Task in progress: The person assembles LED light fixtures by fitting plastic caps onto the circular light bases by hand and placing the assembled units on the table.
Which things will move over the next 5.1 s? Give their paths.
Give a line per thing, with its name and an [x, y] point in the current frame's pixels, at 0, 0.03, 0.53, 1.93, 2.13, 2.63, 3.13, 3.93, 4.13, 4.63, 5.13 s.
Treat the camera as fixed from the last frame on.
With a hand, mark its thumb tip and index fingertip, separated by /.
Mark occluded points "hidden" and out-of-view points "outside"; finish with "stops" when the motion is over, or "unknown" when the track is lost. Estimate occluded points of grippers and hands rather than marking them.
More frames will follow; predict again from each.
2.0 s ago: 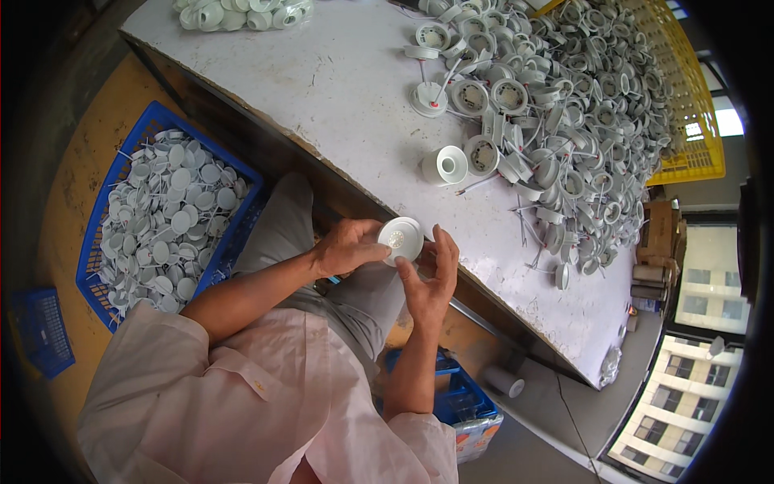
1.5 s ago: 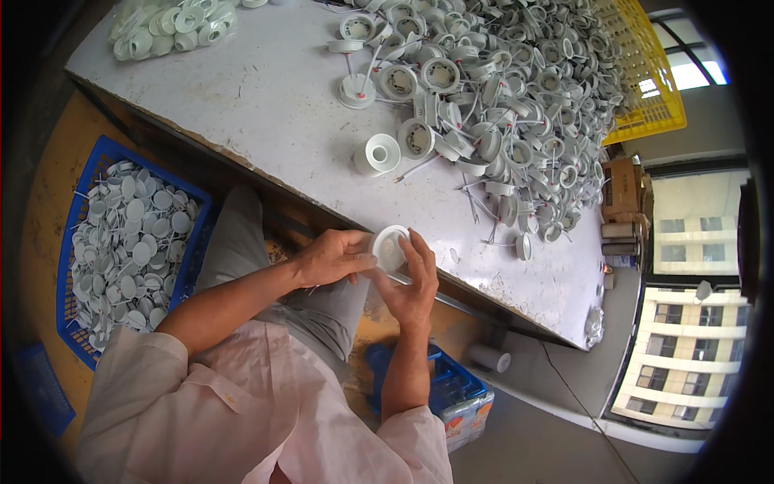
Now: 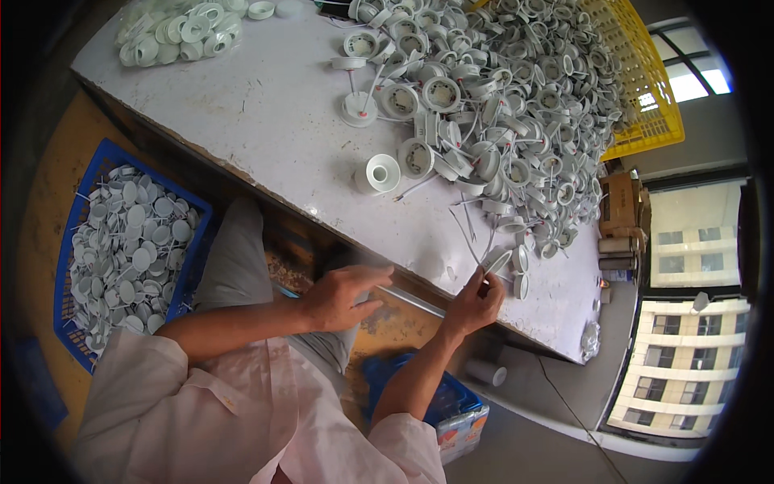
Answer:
white round LED base with wire: [496, 261] [490, 265] [381, 268] [322, 252] [320, 246] [317, 242] [330, 249] [332, 255] [336, 256] [345, 265] [499, 303]
white conical plastic cap: [382, 172] [382, 172] [382, 172] [375, 174] [378, 172] [341, 235] [325, 251] [327, 257] [331, 258] [343, 266] [502, 303]
left hand: [372, 307]/[384, 280] [382, 306]/[397, 277] [361, 302]/[363, 261] [295, 273]/[303, 254] [291, 270]/[299, 251] [290, 259]/[298, 249] [302, 266]/[309, 254] [305, 265]/[311, 254] [312, 270]/[316, 261] [332, 276]/[340, 260] [369, 280]/[374, 264]
right hand: [479, 273]/[486, 276] [471, 276]/[478, 278] [357, 297]/[370, 289] [342, 192]/[384, 167] [347, 185]/[387, 164] [314, 265]/[339, 213] [323, 275]/[346, 235] [333, 260]/[338, 251] [338, 261]/[341, 251] [330, 287]/[353, 244] [494, 300]/[512, 298]

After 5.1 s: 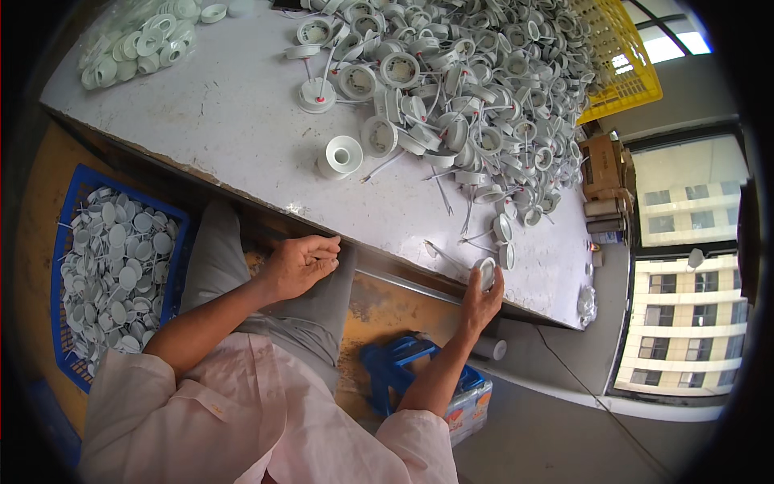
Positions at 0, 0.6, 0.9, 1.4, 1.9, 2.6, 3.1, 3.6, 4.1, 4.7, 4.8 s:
white round LED base with wire: [485, 275] [513, 271] hidden hidden hidden [527, 263] stops
white round LED base with wire: hidden hidden hidden hidden [522, 203] [522, 211] [369, 248] [300, 263] [283, 258] [247, 242] [248, 242]
left hand: [333, 264]/[337, 247] [339, 269]/[345, 258] [344, 268]/[348, 259] [340, 264]/[345, 258] [332, 258]/[337, 252] [325, 287]/[331, 280] [357, 298]/[369, 252] [276, 303]/[296, 266] [268, 285]/[276, 257] [239, 269]/[250, 247] [236, 266]/[248, 245]
right hand: [476, 272]/[496, 268] [510, 263]/[529, 269] [505, 243]/[528, 233] [521, 235]/[527, 228] [534, 221]/[542, 219] [528, 211]/[522, 219] [397, 270]/[384, 268] [303, 287]/[290, 280] [289, 254]/[297, 252] [295, 179]/[339, 150] [291, 178]/[335, 147]

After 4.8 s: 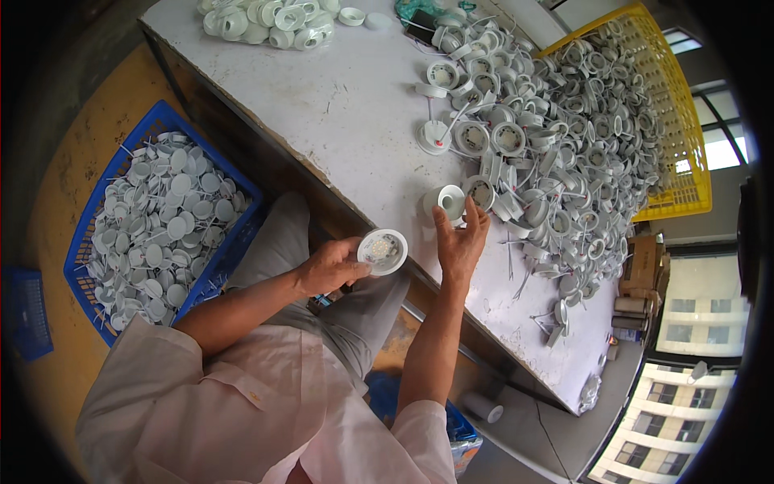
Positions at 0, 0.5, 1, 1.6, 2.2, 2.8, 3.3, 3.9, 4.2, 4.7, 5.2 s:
white round LED base with wire: [382, 252] [385, 246] [393, 247] [388, 254] [391, 256] [398, 263] [438, 277] [548, 343] stops
white conical plastic cap: [451, 202] [460, 206] [392, 246] [387, 254] [389, 255] [394, 262] [426, 275] [546, 344] hidden hidden hidden
left hand: [369, 269]/[380, 254] [372, 262]/[380, 249] [383, 259]/[388, 249] [374, 263]/[379, 255] [381, 260]/[385, 255] [390, 273]/[393, 266] [442, 287]/[439, 286] [443, 290]/[445, 284] [441, 291]/[444, 285] [426, 295]/[430, 290] [413, 292]/[415, 287]
right hand: [432, 211]/[469, 199] [446, 213]/[474, 202] [381, 271]/[416, 232] [401, 254]/[406, 246] [405, 257]/[411, 249] [389, 286]/[425, 248] [441, 295]/[476, 269] [553, 335]/[560, 345] [559, 336]/[561, 345] [582, 288]/[592, 293] [586, 280]/[583, 280]

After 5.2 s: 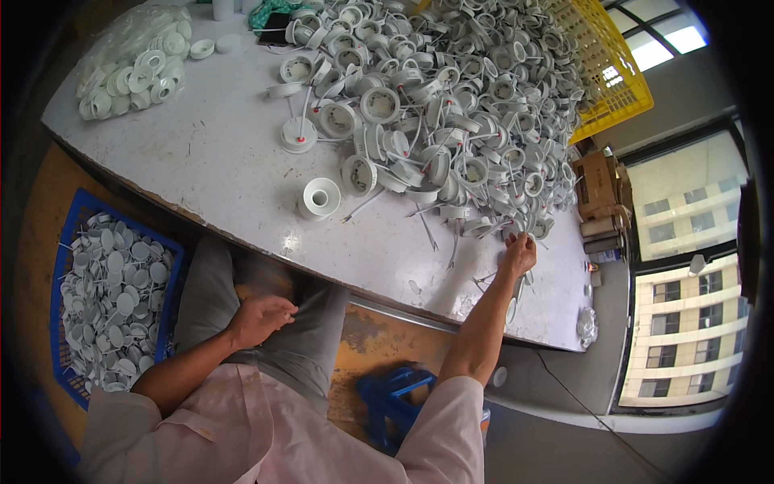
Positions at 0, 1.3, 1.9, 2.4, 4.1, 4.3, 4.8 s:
white round LED base with wire: [515, 227] [460, 226] [268, 305] [251, 292] [219, 289] [227, 290] [241, 291]
white conical plastic cap: [322, 196] [322, 196] [322, 196] [322, 196] [277, 270] [278, 272] [281, 278]
left hand: [286, 317]/[291, 310] [305, 305]/[320, 299] [244, 325]/[262, 312] [231, 320]/[239, 288] [202, 303]/[217, 297] [206, 304]/[220, 298] [219, 302]/[229, 291]
right hand: [524, 233]/[520, 233] [426, 277]/[430, 267] [261, 361]/[249, 355] [261, 309]/[267, 298] [207, 314]/[220, 270] [230, 306]/[246, 273] [243, 291]/[250, 280]

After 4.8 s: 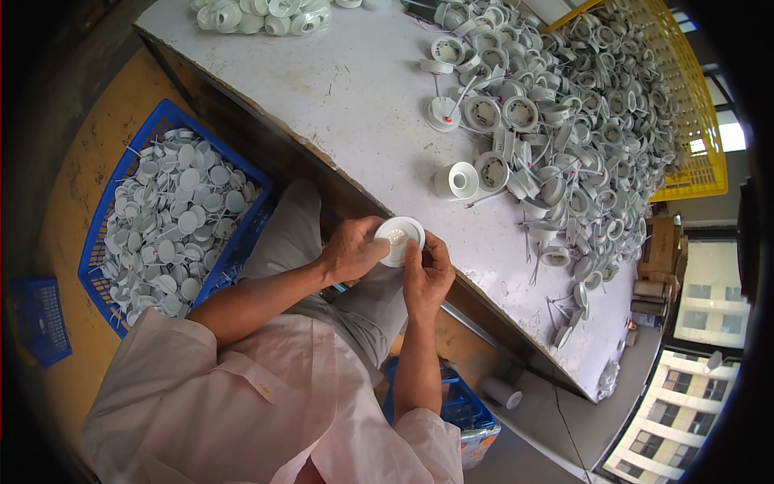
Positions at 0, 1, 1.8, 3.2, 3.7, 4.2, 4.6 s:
white round LED base with wire: [399, 241] [419, 255] [584, 300] hidden hidden hidden hidden
white round LED base with wire: hidden hidden hidden [620, 280] [439, 273] [419, 259] [414, 255]
white conical plastic cap: [399, 241] [404, 255] [576, 302] hidden hidden hidden hidden
left hand: [381, 245]/[387, 237] [408, 266]/[416, 251] [444, 277]/[448, 269] [436, 288]/[441, 278] [439, 268]/[442, 254] [403, 287]/[411, 253] [398, 278]/[403, 252]
right hand: [412, 241]/[419, 233] [409, 274]/[439, 234] [575, 297]/[590, 298] [602, 284]/[606, 290] [449, 297]/[450, 293] [425, 271]/[429, 255] [414, 257]/[419, 251]

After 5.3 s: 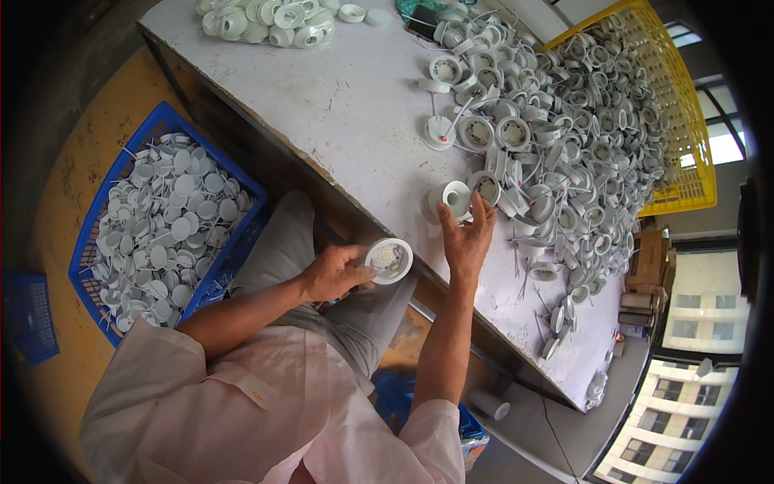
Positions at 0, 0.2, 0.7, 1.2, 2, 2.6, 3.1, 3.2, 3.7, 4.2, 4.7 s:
white round LED base with wire: [388, 260] [382, 255] [390, 249] [389, 256] [392, 265] [405, 264] [444, 289] [465, 297] [573, 303] [574, 284] [574, 282]
white conical plastic cap: [456, 197] [455, 197] [439, 241] [391, 254] [389, 263] [400, 262] [419, 286] [440, 295] [564, 303] [564, 285] [564, 282]
left hand: [372, 273]/[379, 263] [366, 269]/[371, 262] [374, 261]/[379, 254] [374, 265]/[378, 261] [377, 268]/[378, 262] [391, 269]/[393, 265] [433, 293]/[429, 289] [444, 299]/[440, 293] [432, 296]/[434, 290] [428, 289]/[429, 286] [423, 291]/[425, 289]
right hand: [438, 208]/[476, 195] [435, 204]/[471, 192] [422, 255]/[454, 224] [386, 277]/[418, 241] [404, 264]/[410, 257] [405, 280]/[433, 255] [432, 305]/[457, 275] [455, 310]/[480, 281] [566, 305]/[579, 293] [569, 288]/[578, 275] [568, 285]/[579, 274]

